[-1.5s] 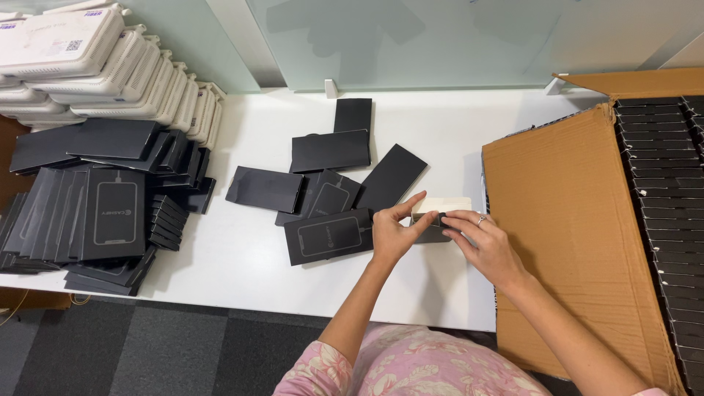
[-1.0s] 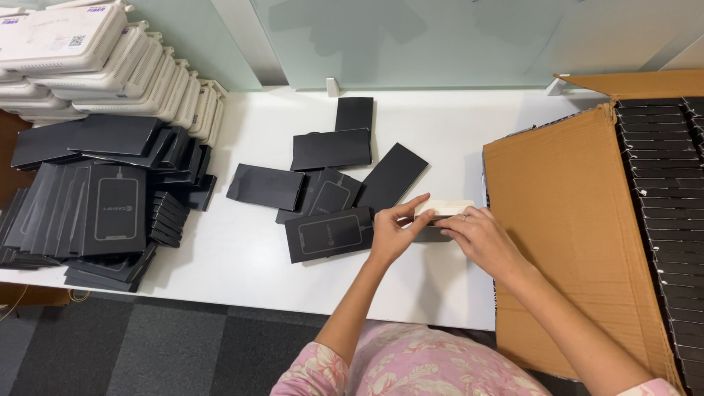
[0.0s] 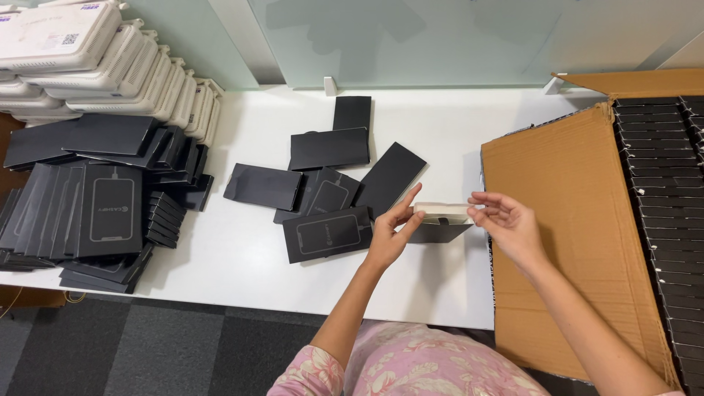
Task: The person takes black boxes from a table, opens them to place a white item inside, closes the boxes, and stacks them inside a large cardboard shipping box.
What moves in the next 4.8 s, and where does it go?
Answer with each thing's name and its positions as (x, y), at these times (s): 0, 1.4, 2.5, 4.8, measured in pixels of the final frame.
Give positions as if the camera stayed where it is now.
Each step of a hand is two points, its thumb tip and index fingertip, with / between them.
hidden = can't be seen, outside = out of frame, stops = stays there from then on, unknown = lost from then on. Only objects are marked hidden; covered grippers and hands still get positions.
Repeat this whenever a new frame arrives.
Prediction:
slim black box: (440, 224) (440, 229) (441, 227) outside
left hand: (422, 213)/(418, 186) (442, 232)/(441, 214) (437, 222)/(438, 210) (674, 244)/(648, 198)
right hand: (474, 213)/(475, 197) (454, 218)/(451, 212) (457, 218)/(449, 212) outside

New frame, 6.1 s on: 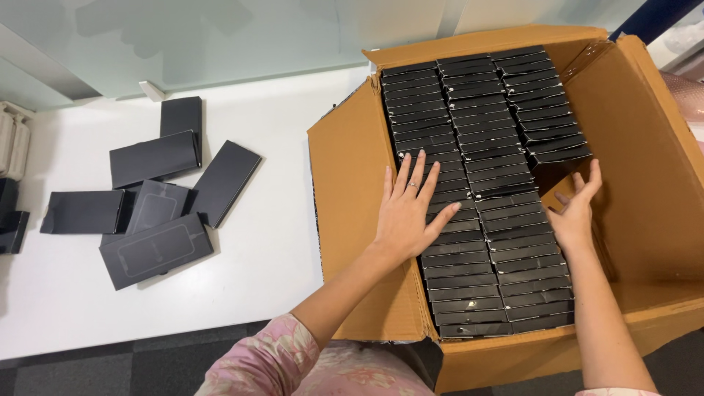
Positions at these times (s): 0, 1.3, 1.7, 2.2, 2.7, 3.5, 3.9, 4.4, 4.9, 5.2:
slim black box: (156, 251) (156, 251) (172, 251) (169, 247) (190, 232) (164, 226) (175, 231) (176, 234) (178, 237) (164, 238)
left hand: (457, 208)/(434, 162) (188, 228)/(171, 215) (151, 251)/(141, 253) (151, 248)/(149, 246) (165, 233)/(166, 227) (204, 214)/(205, 207) (215, 229)/(216, 211) (217, 234)/(220, 218) (209, 233)/(218, 221) (207, 225)/(219, 222)
right hand: (541, 207)/(595, 160) (265, 230)/(280, 193) (228, 249)/(240, 228) (244, 241)/(258, 226) (279, 220)/(283, 221) (221, 238)/(220, 215) (239, 230)/(240, 213) (241, 232)/(239, 216) (248, 226)/(248, 219) (229, 232)/(226, 216)

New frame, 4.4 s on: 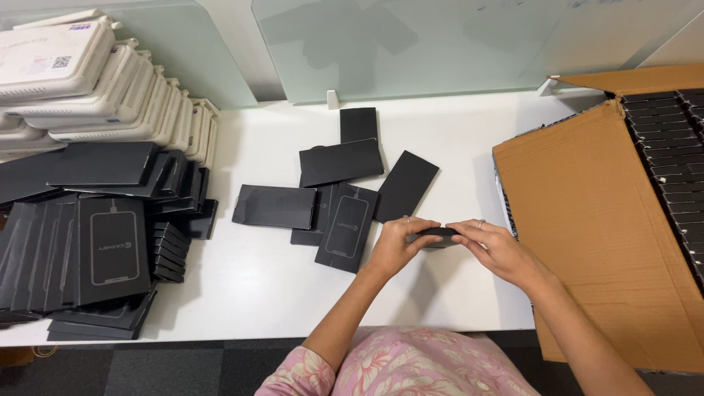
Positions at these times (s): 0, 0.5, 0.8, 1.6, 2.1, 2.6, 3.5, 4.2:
left hand: (439, 240)/(438, 224) (439, 238)/(437, 226) (440, 230)/(437, 228) (437, 236)/(437, 209) (436, 231)/(436, 209) (419, 233)/(429, 216) (411, 230)/(423, 220) (414, 237)/(422, 221)
right hand: (458, 241)/(450, 224) (461, 236)/(452, 228) (458, 240)/(456, 223) (459, 219)/(456, 212) (464, 230)/(453, 212) (477, 235)/(455, 218) (480, 244)/(449, 243) (483, 228)/(467, 213)

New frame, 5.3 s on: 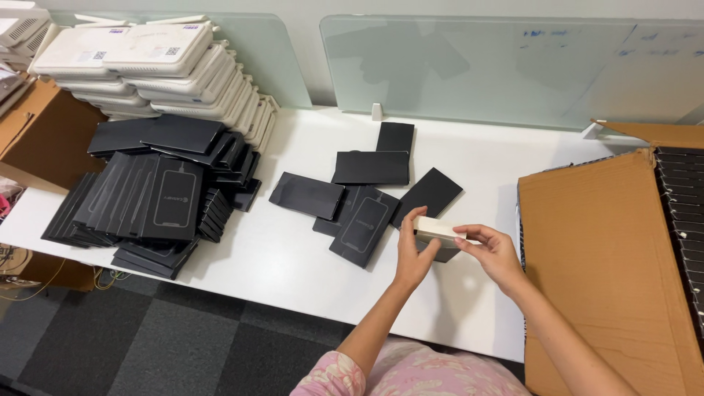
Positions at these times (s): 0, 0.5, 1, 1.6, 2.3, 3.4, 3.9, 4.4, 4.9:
slim black box: (439, 241) (436, 242) (436, 242) (443, 239) outside outside outside stops
left hand: (437, 240)/(424, 208) (425, 229)/(430, 225) (427, 236)/(430, 228) (434, 237)/(436, 225) (689, 257)/(699, 210) (694, 226)/(668, 193) (693, 226)/(670, 193) (689, 220)/(662, 190) (464, 203)/(449, 183)
right hand: (459, 241)/(455, 232) (463, 237)/(461, 230) (462, 238)/(455, 228) (447, 257)/(463, 224) (696, 256)/outside outside outside outside outside

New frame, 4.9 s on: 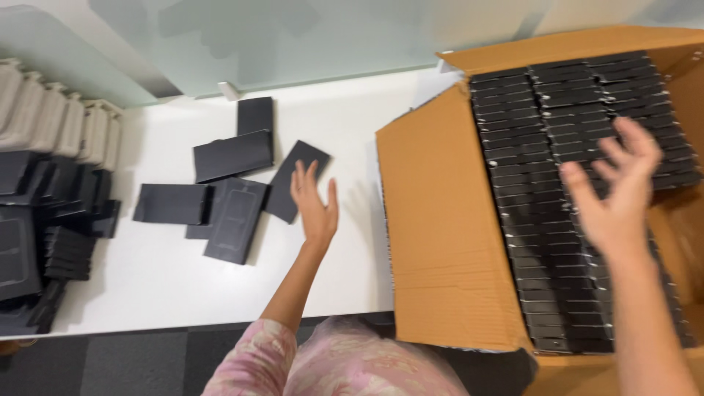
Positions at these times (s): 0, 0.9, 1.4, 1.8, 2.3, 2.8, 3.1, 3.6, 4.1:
slim black box: (236, 220) (252, 215) (239, 215) (252, 236) (251, 244) (251, 252) (253, 255) (253, 248) (252, 246)
left hand: (333, 182)/(315, 164) (272, 253)/(226, 224) (245, 240)/(230, 206) (253, 243)/(254, 223) (261, 245)/(262, 232) (261, 250)/(261, 237) (262, 258)/(262, 239) (258, 232)/(264, 225) (256, 244)/(260, 232)
right hand: (565, 167)/(628, 127) (266, 264)/(258, 220) (278, 223)/(263, 205) (292, 235)/(289, 221) (274, 245)/(272, 229) (275, 248)/(273, 236) (283, 244)/(286, 240) (287, 235)/(281, 229) (282, 234)/(279, 223)

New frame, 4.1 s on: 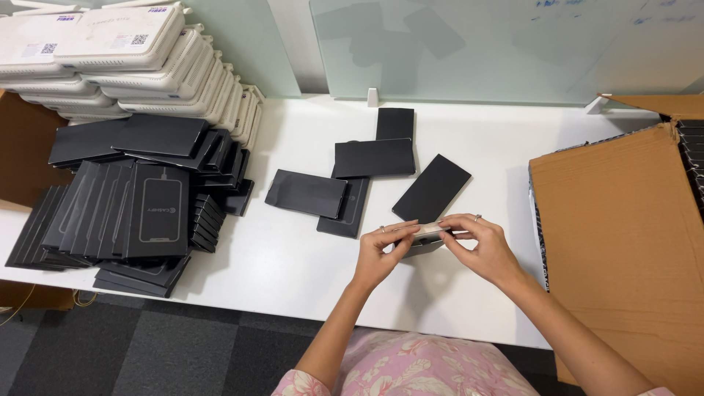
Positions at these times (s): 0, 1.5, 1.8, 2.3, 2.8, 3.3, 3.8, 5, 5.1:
slim black box: (425, 240) (421, 240) (421, 239) (422, 240) (421, 239) (421, 239) (418, 241) (502, 218) (537, 213)
left hand: (410, 239)/(418, 229) (398, 234)/(412, 225) (400, 236)/(412, 225) (407, 238)/(413, 226) (409, 234)/(409, 222) (406, 227)/(401, 229) (408, 234)/(408, 221) (490, 234)/(500, 221) (529, 239)/(546, 226)
right hand: (444, 235)/(441, 224) (470, 243)/(432, 239) (469, 247)/(423, 238) (470, 247)/(430, 244) (457, 240)/(431, 231) (446, 234)/(436, 220) (446, 236)/(435, 229) (473, 245)/(535, 214) (505, 240)/(580, 216)

